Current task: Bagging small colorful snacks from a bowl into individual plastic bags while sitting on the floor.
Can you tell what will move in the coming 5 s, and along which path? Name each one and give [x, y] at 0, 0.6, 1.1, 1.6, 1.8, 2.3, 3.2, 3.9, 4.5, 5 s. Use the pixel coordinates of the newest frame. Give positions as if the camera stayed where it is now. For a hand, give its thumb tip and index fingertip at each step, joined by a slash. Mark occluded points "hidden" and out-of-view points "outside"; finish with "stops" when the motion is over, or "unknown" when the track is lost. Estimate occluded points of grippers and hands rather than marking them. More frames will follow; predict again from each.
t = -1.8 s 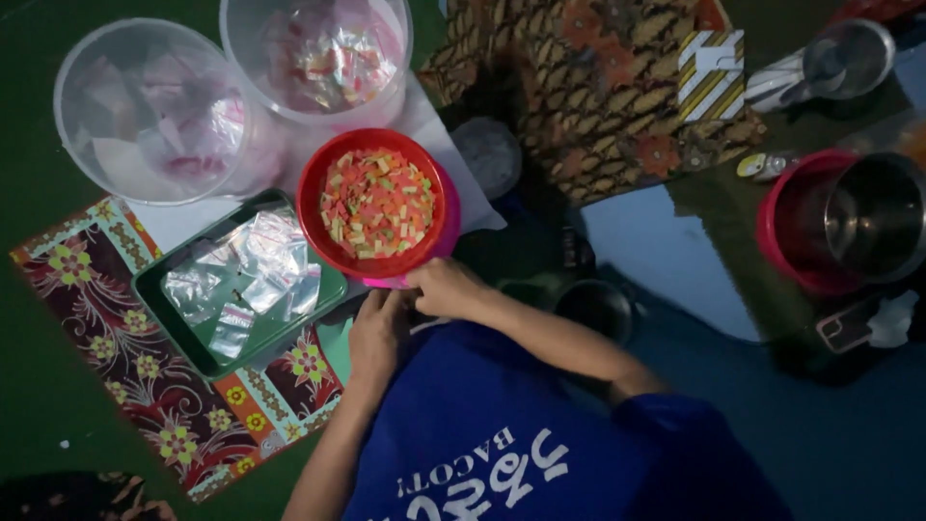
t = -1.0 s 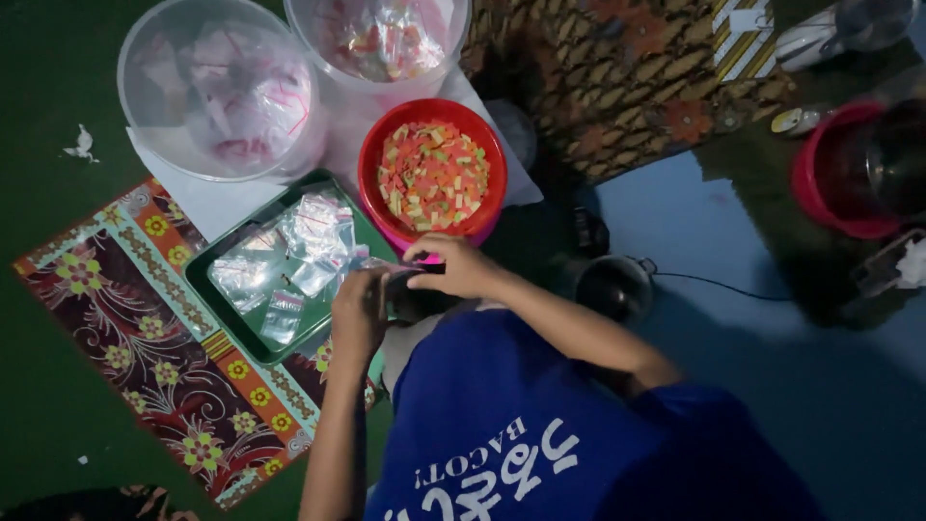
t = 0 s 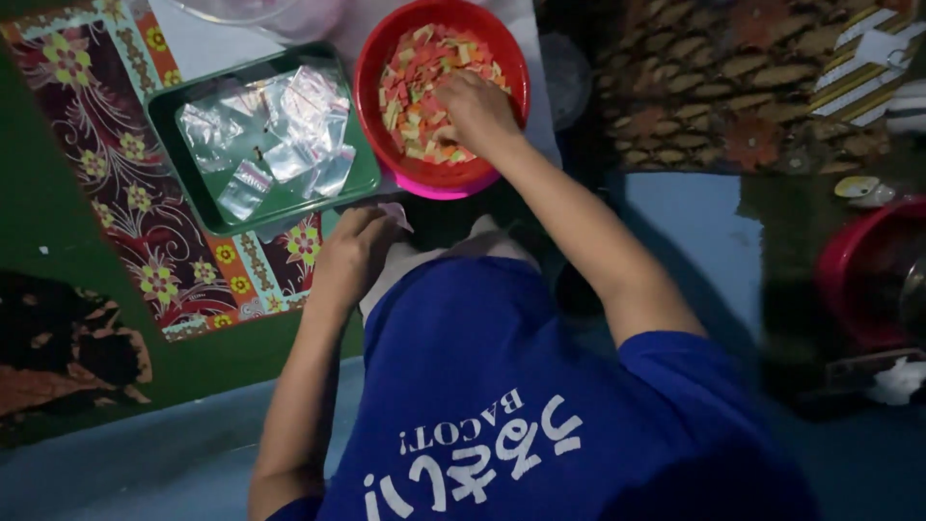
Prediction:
small clear zip bag: [394, 216] [394, 176] [452, 134] [459, 143] [455, 152] [433, 176] [459, 200] [455, 198] hidden hidden
pinch of colorful snack pieces: hidden [475, 117] [473, 127] [470, 142] hidden hidden hidden hidden hidden hidden
left hand: [393, 234]/[399, 220] [396, 190]/[397, 176] [454, 143]/[439, 127] [454, 152]/[450, 138] [450, 158]/[447, 148] [431, 184]/[432, 174] [455, 203]/[456, 199] [449, 212]/[436, 188] [350, 162]/[340, 134] [343, 150]/[343, 144]
right hand: [442, 134]/[444, 99] [478, 118]/[474, 117] [484, 130]/[476, 121] [471, 154]/[467, 129] [467, 156]/[464, 146] [442, 180]/[441, 175] [464, 201]/[465, 200] [480, 182]/[480, 186] [526, 67]/[532, 17] [462, 217]/[456, 202]

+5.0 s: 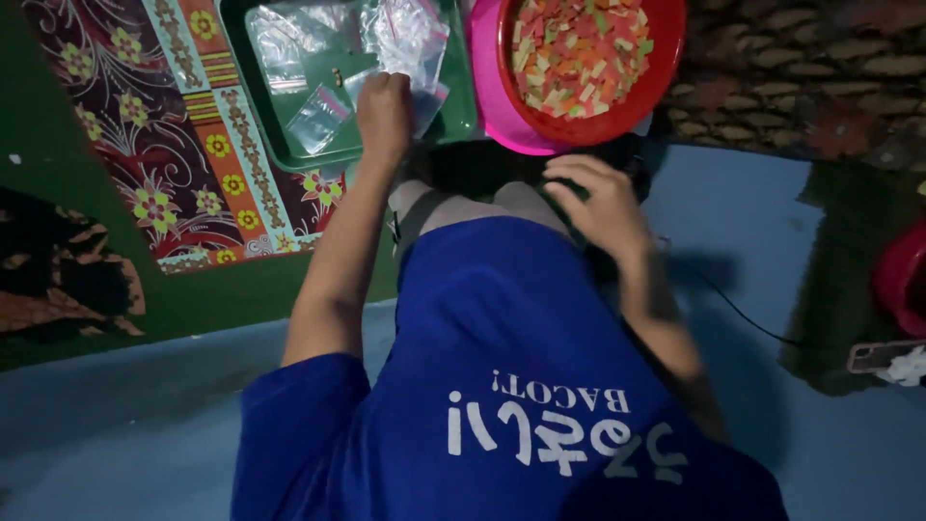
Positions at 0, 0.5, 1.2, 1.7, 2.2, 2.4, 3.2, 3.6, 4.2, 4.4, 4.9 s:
small clear zip bag: [425, 106] [482, 183] [517, 185] [511, 171] [505, 179] [509, 182] [499, 179] [501, 186] [504, 180] [510, 186] [509, 201]
left hand: [406, 91]/[406, 85] [457, 180]/[463, 169] [508, 195]/[517, 153] [495, 184]/[492, 183] [515, 200]/[505, 195] [516, 196]/[511, 194] [492, 191]/[491, 183] [488, 184]/[485, 176] [468, 168]/[464, 144] [375, 126]/[365, 115] [324, 91]/[319, 79]
right hand: [552, 189]/[548, 172] [481, 227]/[497, 129] [527, 174]/[527, 169] [525, 170]/[549, 168] [516, 187]/[519, 177] [521, 180]/[518, 175] [517, 187]/[522, 199] [505, 211]/[500, 150] [498, 212]/[502, 157] [492, 214]/[501, 160] [494, 230]/[506, 176]

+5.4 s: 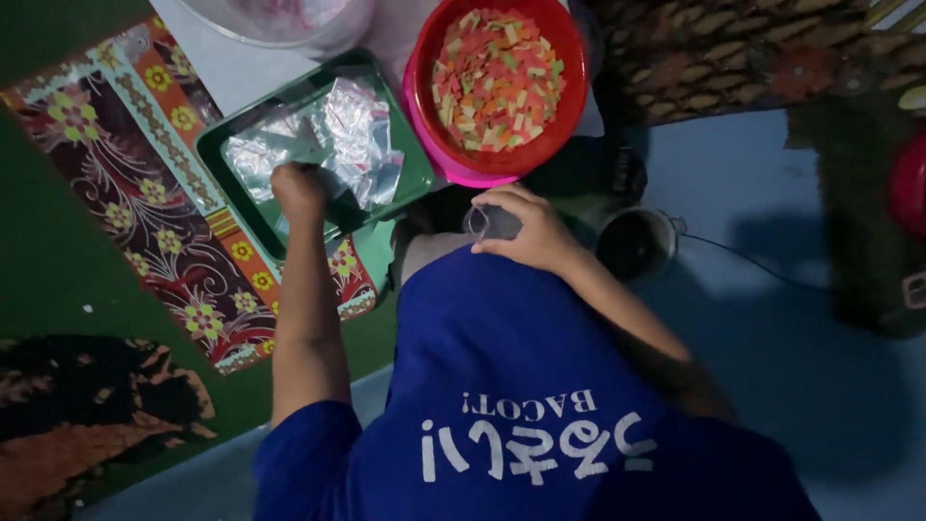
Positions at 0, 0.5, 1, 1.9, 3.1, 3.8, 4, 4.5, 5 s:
small clear zip bag: [489, 221] [498, 218] [506, 169] [492, 189] [495, 183] [493, 197] stops
pile of small clear zip bags: [321, 145] [321, 145] [321, 145] [321, 145] [321, 145] [296, 154] [293, 153] [282, 155] [292, 158]
left hand: [308, 167]/[312, 169] [303, 175]/[299, 178] [455, 162]/[450, 154] [302, 171]/[297, 157] [384, 170]/[359, 147] [279, 176]/[277, 168] [284, 179]/[258, 152] [340, 171]/[327, 150] [332, 188]/[325, 187]
right hand: [472, 249]/[475, 202] [481, 243]/[486, 195] [490, 192]/[501, 145] [477, 206]/[483, 164] [478, 205]/[488, 158] [483, 220]/[487, 175] stops

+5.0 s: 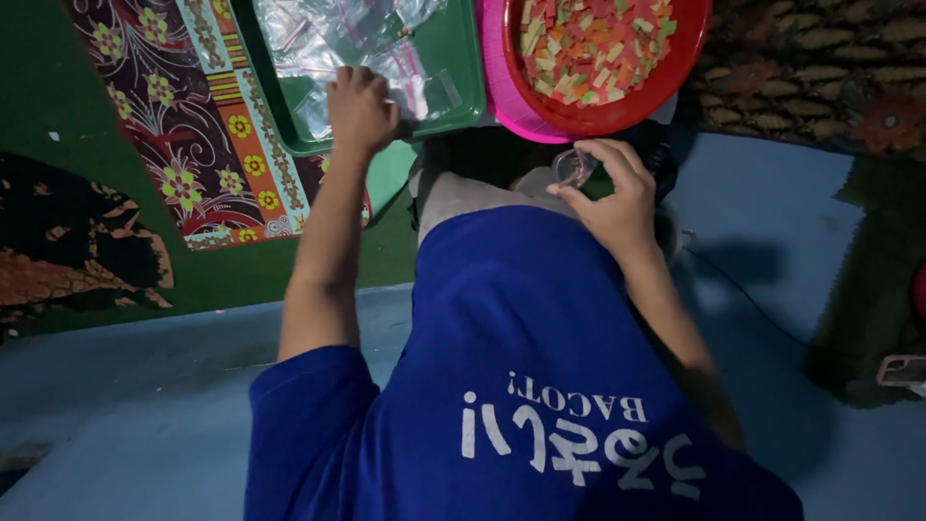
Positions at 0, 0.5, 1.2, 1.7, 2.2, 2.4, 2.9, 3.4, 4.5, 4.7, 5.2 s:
small clear zip bag: [574, 168] [582, 162] [602, 147] [612, 140] [623, 160] [628, 158] [850, 60] hidden hidden hidden hidden
pile of small clear zip bags: [352, 51] [311, 40] [319, 44] [378, 41] stops
left hand: [390, 99]/[382, 96] [394, 83]/[392, 75] [374, 84]/[368, 61] [600, 163]/[592, 150] [624, 163]/[619, 161] [614, 164]/[613, 162] [604, 158]/[605, 142] [580, 143]/[580, 131] outside outside outside
right hand: [551, 186]/[580, 142] [562, 181]/[592, 138] [573, 166]/[614, 123] [589, 156]/[622, 115] [629, 161]/[632, 155] [634, 161]/[638, 161] [881, 62]/[899, 53] [660, 174]/[658, 184] [622, 211]/[621, 210] [618, 222]/[615, 220] [577, 222]/[580, 217]

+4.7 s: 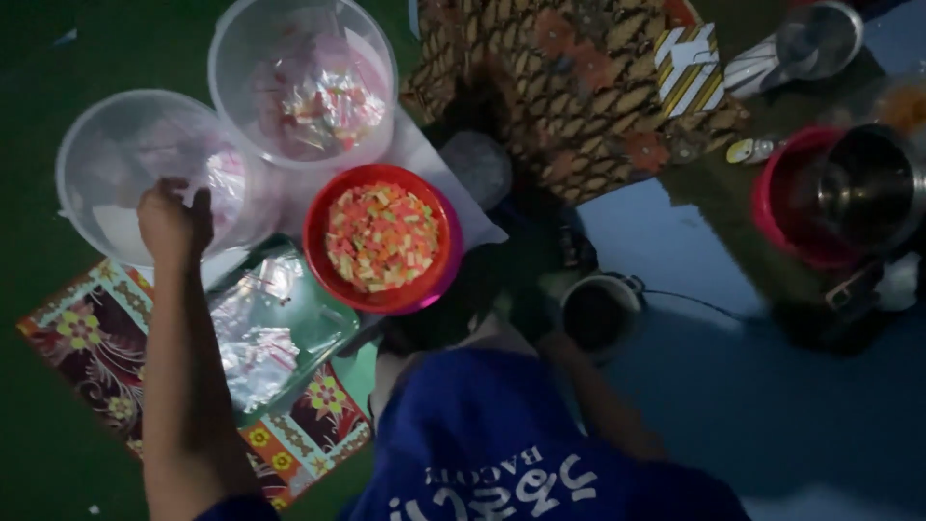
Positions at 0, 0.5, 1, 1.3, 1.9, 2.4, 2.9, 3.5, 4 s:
small clear zip bag: hidden hidden [263, 267] [401, 306] [421, 318] [410, 327] [420, 308] [436, 308] [408, 316]
left hand: [214, 195]/[193, 188] [226, 222]/[235, 216] [270, 263]/[270, 253] [400, 318]/[395, 313] [430, 323]/[423, 322] [422, 334]/[412, 333] [416, 325]/[407, 317] [440, 313]/[432, 310] [409, 322]/[398, 317]
right hand: [540, 323]/[542, 320] [515, 341]/[519, 333] [408, 319]/[423, 272] [404, 319]/[397, 300] [422, 325]/[428, 310] [416, 327]/[411, 318] [427, 333]/[408, 295] [454, 329]/[424, 297] [423, 341]/[394, 308]

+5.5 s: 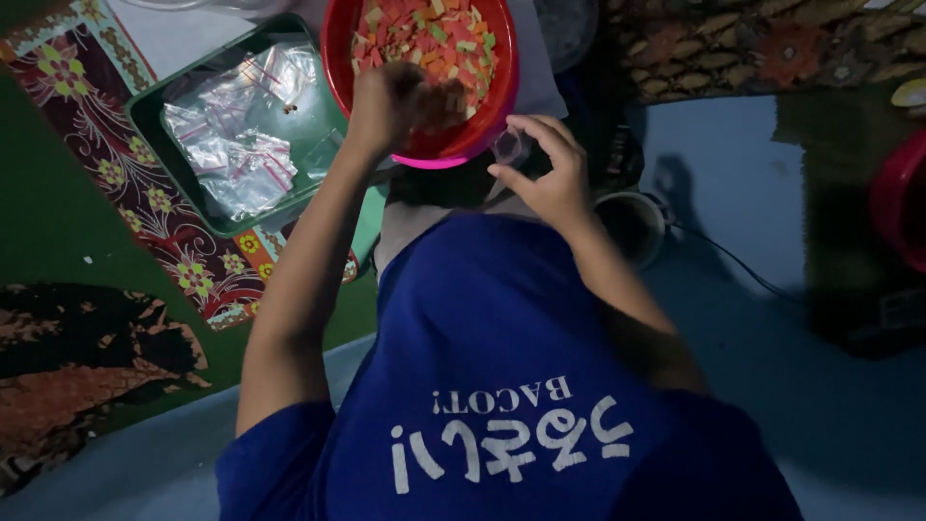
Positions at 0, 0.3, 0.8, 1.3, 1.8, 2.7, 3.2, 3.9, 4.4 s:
small clear zip bag: [511, 146] [493, 122] [463, 117] [467, 127] [463, 143] [443, 152] hidden hidden hidden
pile of small clear zip bags: [229, 142] [229, 142] [229, 142] [229, 142] [229, 142] [229, 142] [229, 142] [229, 142] [225, 118]
pinch of colorful snack pieces: hidden [416, 90] [441, 109] hidden hidden hidden hidden hidden hidden
left hand: [425, 88]/[426, 81] [415, 101]/[421, 90] [435, 132]/[434, 116] [461, 144]/[455, 132] [446, 157]/[453, 141] [438, 166]/[425, 153] [346, 187]/[337, 168] [262, 119]/[243, 114] [243, 121]/[239, 122]
right hand: [494, 167]/[509, 118] [476, 144]/[491, 90] [467, 131]/[455, 85] [460, 140]/[458, 94] [470, 153]/[471, 135] [457, 144]/[456, 139] unknown

